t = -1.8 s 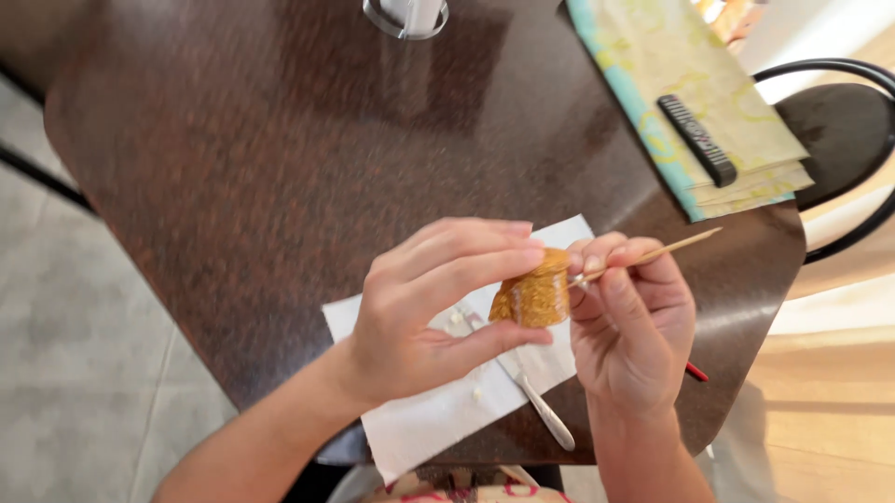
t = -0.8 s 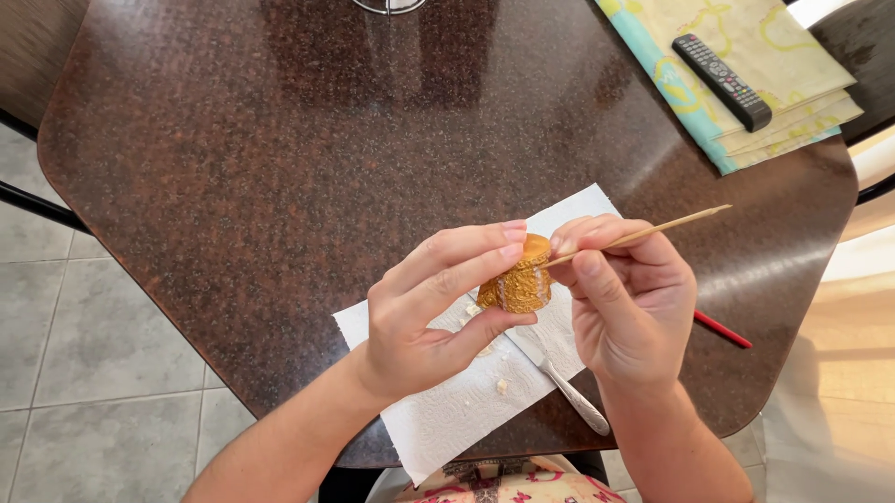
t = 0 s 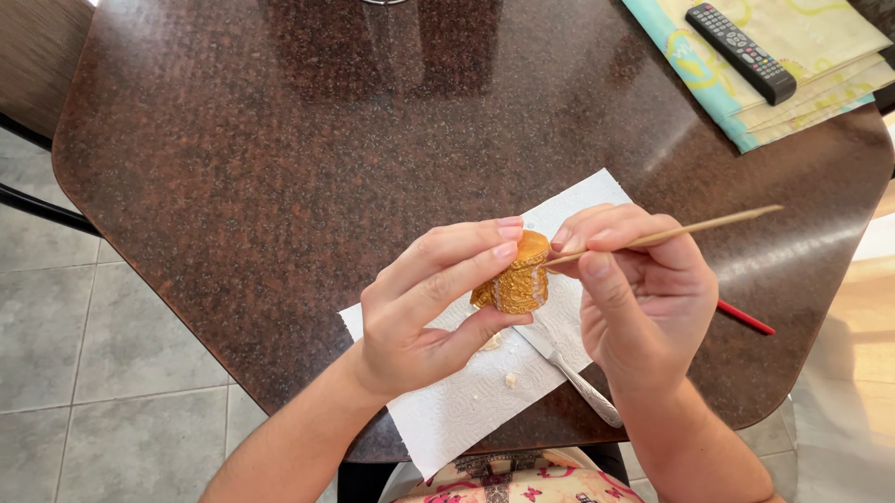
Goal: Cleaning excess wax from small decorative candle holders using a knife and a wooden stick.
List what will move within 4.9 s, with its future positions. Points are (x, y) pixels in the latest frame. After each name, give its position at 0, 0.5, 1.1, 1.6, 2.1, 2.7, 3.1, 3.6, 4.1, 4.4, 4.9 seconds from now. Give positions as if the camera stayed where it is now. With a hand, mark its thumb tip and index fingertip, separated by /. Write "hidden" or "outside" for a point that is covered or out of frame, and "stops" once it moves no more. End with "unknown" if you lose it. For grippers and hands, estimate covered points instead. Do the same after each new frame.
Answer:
golden textured candle holder: (516, 275) (523, 272) (491, 251) (515, 265) (515, 265) (515, 262) (514, 263) (512, 265) (508, 273) (514, 273) (518, 277)
thin wooden stick: (660, 236) (690, 287) (650, 229) (588, 301) (553, 341) (546, 328) (552, 322) (546, 331) (693, 251) (667, 243) (659, 241)
left hand: (527, 314)/(511, 253) (526, 310)/(521, 262) (503, 290)/(478, 231) (508, 295)/(510, 248) (518, 293)/(511, 243) (522, 290)/(513, 241) (521, 292)/(513, 243) (523, 291)/(510, 242) (522, 309)/(496, 249) (526, 308)/(503, 254) (525, 316)/(508, 259)
right hand: (597, 254)/(597, 251) (592, 278)/(599, 276) (611, 251)/(583, 248) (516, 318)/(513, 343) (528, 348)/(515, 338) (529, 337)/(524, 333) (534, 327)/(538, 338) (532, 338)/(533, 344) (634, 278)/(632, 258) (618, 258)/(617, 255) (609, 257)/(609, 251)

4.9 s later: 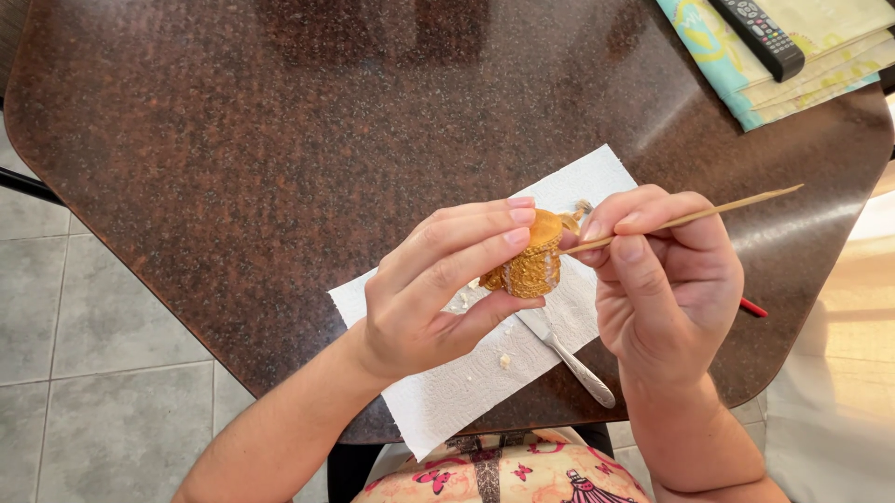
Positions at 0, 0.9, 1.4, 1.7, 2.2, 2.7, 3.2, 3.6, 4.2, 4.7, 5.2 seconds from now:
thin wooden stick: (682, 221) (680, 223) (684, 225) (685, 230) (713, 277) (706, 305) (712, 263) (710, 264) (709, 274) (715, 280) (708, 282)
right hand: (626, 237)/(626, 231) (620, 239)/(621, 234) (625, 238)/(626, 233) (630, 240)/(630, 236) (635, 268)/(639, 265) (616, 274)/(632, 276) (637, 253)/(647, 255) (637, 255)/(642, 256) (631, 262)/(636, 259) (628, 266)/(634, 266) (630, 267)/(635, 268)

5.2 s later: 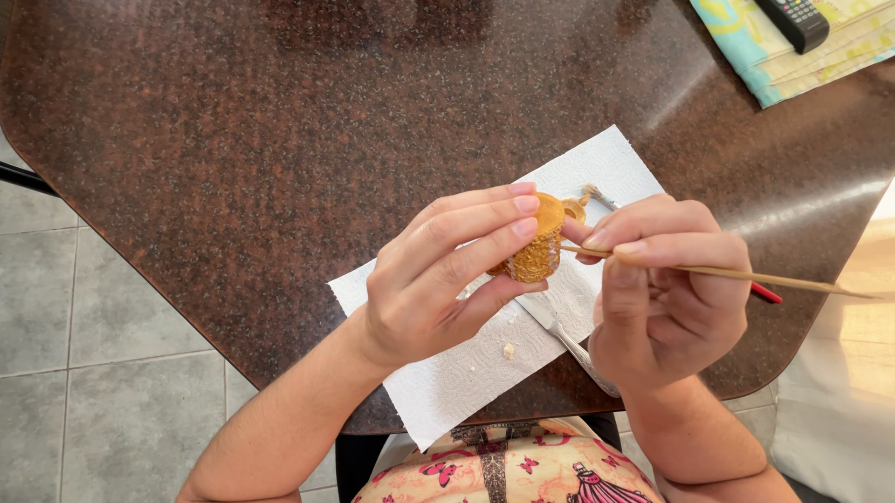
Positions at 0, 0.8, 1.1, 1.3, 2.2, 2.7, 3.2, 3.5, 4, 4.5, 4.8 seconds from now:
thin wooden stick: (719, 272) (720, 257) (722, 257) (723, 257) (721, 270) (719, 281) (705, 232) (721, 223) (721, 232) (721, 239) (721, 243)
right hand: (635, 257)/(640, 257) (640, 252)/(641, 250) (642, 249)/(646, 248) (640, 250)/(641, 251) (636, 259)/(639, 260) (629, 263)/(638, 263) (625, 240)/(621, 236) (642, 232)/(641, 226) (639, 238)/(641, 231) (642, 239)/(642, 235) (632, 242)/(631, 238)

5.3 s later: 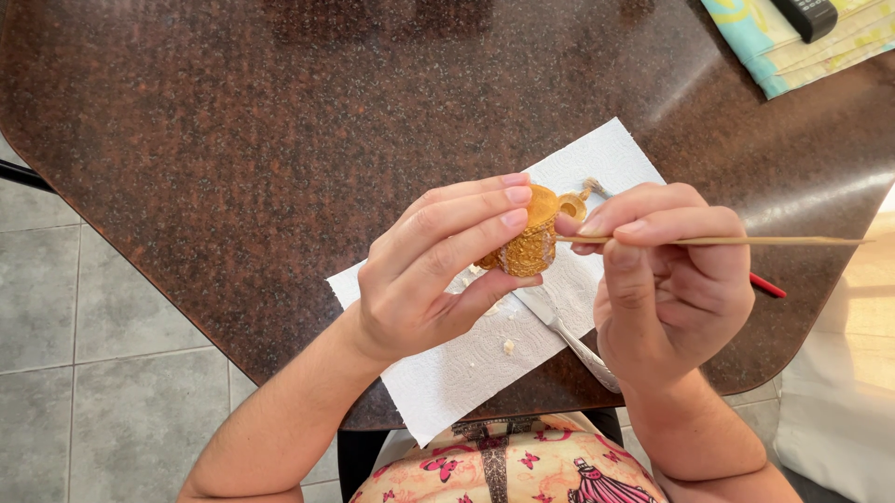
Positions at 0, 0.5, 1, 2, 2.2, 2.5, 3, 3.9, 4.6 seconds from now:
thin wooden stick: (717, 242) (720, 237) (709, 237) (683, 198) (640, 199) (635, 202) (636, 204) (695, 207) (718, 240)
right hand: (633, 238)/(633, 235) (641, 235)/(641, 233) (636, 231)/(635, 226) (638, 216)/(637, 206) (608, 220)/(604, 209) (601, 228)/(600, 206) (601, 219)/(599, 219) (646, 222)/(647, 214) (640, 236)/(646, 229)

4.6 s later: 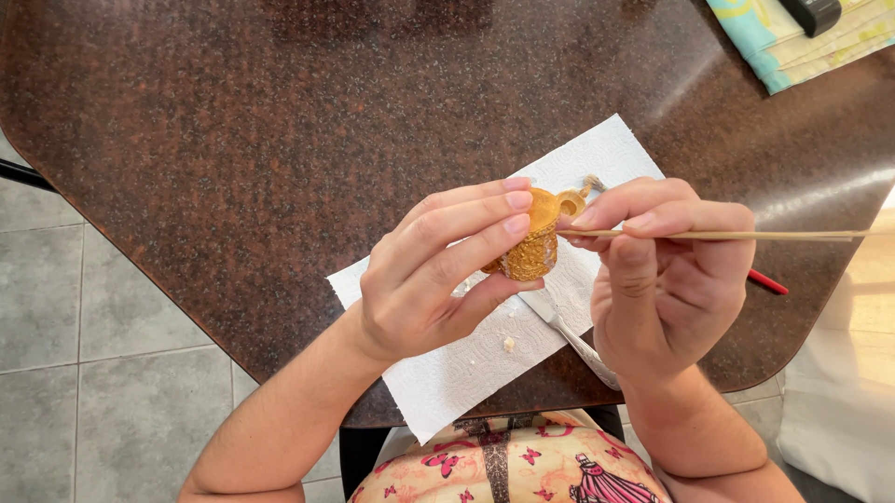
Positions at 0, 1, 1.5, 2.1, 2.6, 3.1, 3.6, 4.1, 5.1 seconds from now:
thin wooden stick: (719, 236) (719, 240) (714, 249) (721, 240) (720, 236) (718, 237) (719, 243) (706, 210) (702, 226)
right hand: (640, 233)/(646, 226) (639, 243)/(642, 236) (631, 248)/(637, 240) (642, 242)/(647, 235) (635, 240)/(641, 236) (635, 243)/(635, 236) (633, 248)/(633, 242) (642, 230)/(642, 224) (632, 241)/(630, 236)

